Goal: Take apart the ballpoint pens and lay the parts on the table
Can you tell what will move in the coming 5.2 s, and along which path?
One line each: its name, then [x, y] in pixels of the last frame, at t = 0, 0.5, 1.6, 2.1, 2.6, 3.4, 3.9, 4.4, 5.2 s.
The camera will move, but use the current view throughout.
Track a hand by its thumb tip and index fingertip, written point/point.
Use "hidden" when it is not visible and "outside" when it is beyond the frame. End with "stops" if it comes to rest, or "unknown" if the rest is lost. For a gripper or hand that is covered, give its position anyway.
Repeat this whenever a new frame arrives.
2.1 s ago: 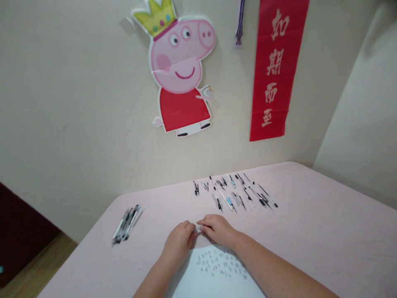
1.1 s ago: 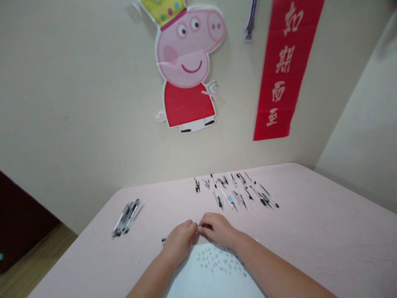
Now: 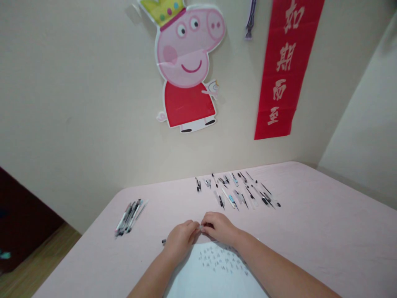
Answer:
clear pen barrel: [184, 234] [181, 230] [181, 214] [181, 214] [182, 215] stops
small black pen end cap: [164, 242] [164, 241] [199, 219] [201, 219] [202, 220] hidden hidden [203, 218] [203, 218]
left hand: [198, 229]/[199, 233] [191, 227]/[193, 227] [177, 206]/[179, 207] [181, 212]/[181, 210] [183, 212]/[182, 210] [182, 212]/[182, 211] [182, 213]/[182, 212] [187, 213]/[185, 211] [194, 219]/[191, 211]
right hand: [203, 229]/[201, 230] [207, 219]/[206, 219] [204, 216]/[204, 224] [203, 221]/[204, 224] [203, 219]/[204, 224] [203, 219]/[203, 225] [204, 218]/[203, 225] [203, 221]/[204, 222] [202, 221]/[204, 221]

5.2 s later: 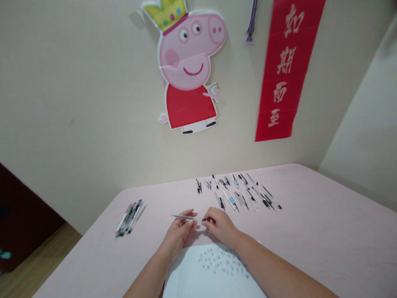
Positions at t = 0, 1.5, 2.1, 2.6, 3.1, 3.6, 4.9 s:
clear pen barrel: [184, 218] [178, 215] [177, 214] [171, 213] [190, 228] [198, 225] hidden
black ink refill: hidden hidden [193, 218] [198, 209] [199, 211] [198, 210] [210, 203]
left hand: [195, 220]/[192, 212] [187, 213]/[186, 216] [186, 213]/[185, 214] [177, 209]/[174, 207] [197, 227]/[196, 227] [204, 228]/[203, 224] unknown
right hand: [203, 223]/[205, 223] [208, 222]/[200, 216] [205, 222]/[201, 220] [211, 216]/[207, 215] [211, 216]/[209, 216] [207, 214]/[206, 217] [214, 216]/[211, 215]

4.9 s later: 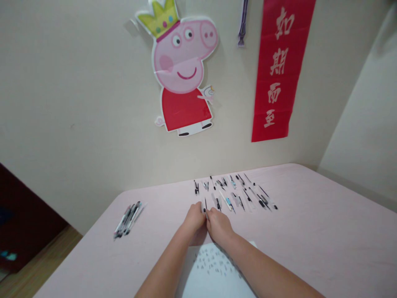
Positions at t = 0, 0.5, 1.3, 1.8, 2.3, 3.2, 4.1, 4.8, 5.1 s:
clear pen barrel: hidden hidden hidden hidden [137, 215] [141, 212] [173, 213] [180, 236] [180, 237]
right hand: [209, 217]/[207, 216] [212, 212]/[208, 209] [204, 227]/[200, 228] [200, 240]/[197, 244] [201, 242]/[197, 244] [202, 241]/[198, 244] [202, 235]/[196, 235] [197, 229]/[198, 235] [196, 231]/[198, 238]

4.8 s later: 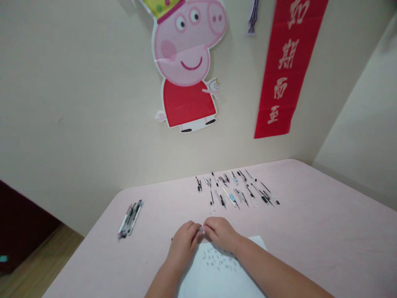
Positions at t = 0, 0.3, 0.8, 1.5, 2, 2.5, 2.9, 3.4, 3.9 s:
clear pen barrel: [189, 235] [189, 236] [186, 237] [187, 220] [180, 216] [185, 214] [184, 214] stops
small black pen end cap: [172, 239] [172, 241] [168, 244] [182, 232] [192, 224] [198, 220] [198, 220] hidden hidden
left hand: [200, 231]/[203, 232] [200, 232]/[203, 234] [200, 233]/[202, 235] [189, 221]/[192, 223] [175, 205]/[177, 207] [183, 212]/[182, 207] [183, 211]/[182, 208] [185, 212]/[183, 208] [189, 214]/[190, 214]
right hand: [204, 227]/[206, 233] [204, 229]/[206, 235] [204, 230]/[205, 235] [199, 223]/[201, 222] [200, 222]/[197, 223] [199, 218]/[201, 229] stops

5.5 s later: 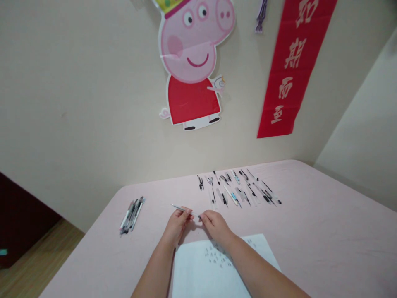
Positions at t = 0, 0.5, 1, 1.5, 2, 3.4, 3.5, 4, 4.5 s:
clear pen barrel: hidden [184, 211] [183, 211] [184, 211] [185, 212] [179, 207] [178, 207] [169, 206] [189, 227]
small black pen end cap: [200, 219] [201, 216] [201, 217] [201, 216] [201, 216] [200, 221] [199, 224] [196, 230] [197, 232]
right hand: [201, 216]/[200, 223] [202, 219]/[201, 219] [201, 219]/[201, 220] [201, 219]/[201, 220] [202, 218]/[201, 219] [201, 218]/[196, 214] [202, 218]/[196, 216] [208, 215]/[204, 217] [208, 217]/[203, 216]

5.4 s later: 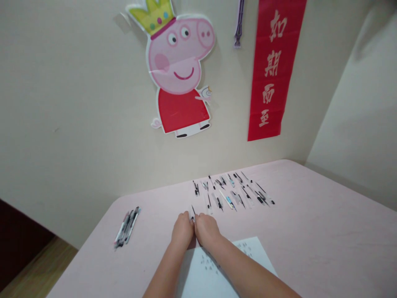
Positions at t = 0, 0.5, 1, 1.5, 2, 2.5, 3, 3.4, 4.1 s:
clear pen barrel: [189, 215] [185, 197] [187, 196] [187, 190] hidden hidden hidden hidden hidden
black ink refill: [194, 212] [193, 203] [193, 194] [192, 187] stops
small black pen end cap: [192, 219] [187, 200] [188, 196] [188, 195] stops
left hand: [190, 220]/[191, 219] [185, 201]/[187, 202] [186, 196]/[186, 195] [190, 196]/[189, 191] [189, 191]/[188, 188] [191, 207]/[186, 199] [196, 245]/[201, 238] [194, 241]/[199, 238] [132, 226]/[125, 221]

